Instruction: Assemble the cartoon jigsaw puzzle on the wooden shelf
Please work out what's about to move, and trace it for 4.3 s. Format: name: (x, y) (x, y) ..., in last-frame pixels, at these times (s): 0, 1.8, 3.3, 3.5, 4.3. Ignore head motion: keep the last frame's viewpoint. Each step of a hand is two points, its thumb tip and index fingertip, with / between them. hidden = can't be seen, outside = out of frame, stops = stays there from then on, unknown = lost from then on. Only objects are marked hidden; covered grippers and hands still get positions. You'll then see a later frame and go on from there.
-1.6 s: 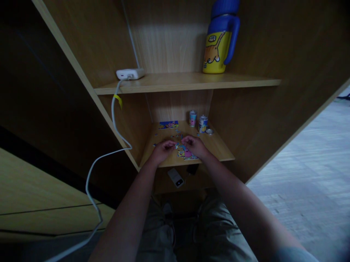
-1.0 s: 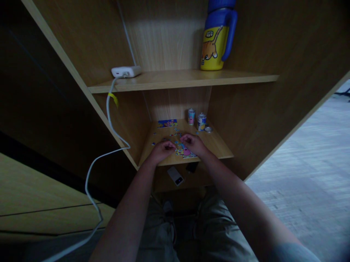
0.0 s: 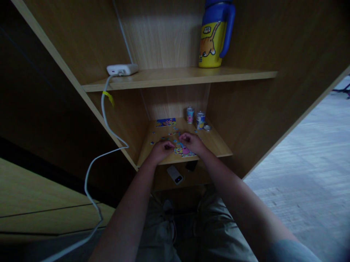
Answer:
left hand: (174, 149)/(174, 150) (151, 135)/(150, 136) (150, 144)/(148, 134) unknown
right hand: (179, 140)/(179, 140) (201, 122)/(204, 132) (199, 123)/(203, 132) stops

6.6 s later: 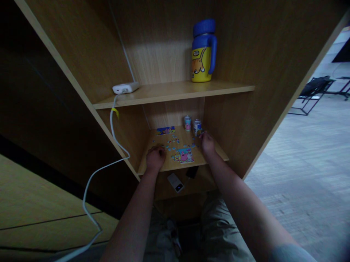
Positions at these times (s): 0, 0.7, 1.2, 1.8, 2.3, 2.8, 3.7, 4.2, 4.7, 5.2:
left hand: (162, 151)/(164, 151) (162, 152)/(164, 151) (164, 152)/(165, 151) (167, 152)/(167, 148) (168, 152)/(168, 151) (167, 151)/(166, 147) (170, 149)/(161, 145) (171, 145)/(161, 140) (176, 141)/(174, 135) (171, 140)/(170, 141)
right hand: (205, 130)/(199, 137) (195, 141)/(191, 141) (194, 145)/(189, 146) (192, 144)/(190, 145) stops

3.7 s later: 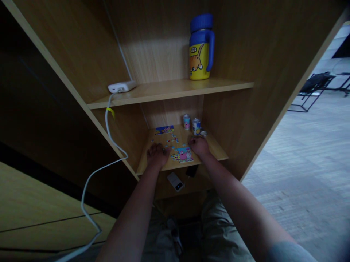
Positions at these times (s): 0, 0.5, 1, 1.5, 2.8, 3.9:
left hand: (169, 148)/(160, 145) (170, 145)/(161, 139) (175, 140)/(173, 134) (170, 139)/(169, 140) (168, 137)/(168, 138) (171, 140)/(170, 142)

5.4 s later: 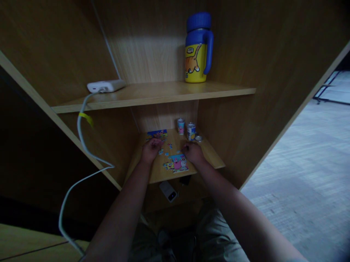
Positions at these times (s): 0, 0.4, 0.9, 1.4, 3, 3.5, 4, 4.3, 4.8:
small blue and white jigsaw piece: (162, 142) (162, 141) (162, 141) (152, 141) hidden hidden hidden hidden hidden
left hand: (162, 143)/(161, 143) (164, 143)/(162, 142) (164, 144)/(162, 142) (153, 142)/(153, 140) (152, 145)/(155, 144) (154, 144)/(156, 144) (157, 145)/(160, 145) (154, 144)/(157, 144) (153, 144)/(155, 144)

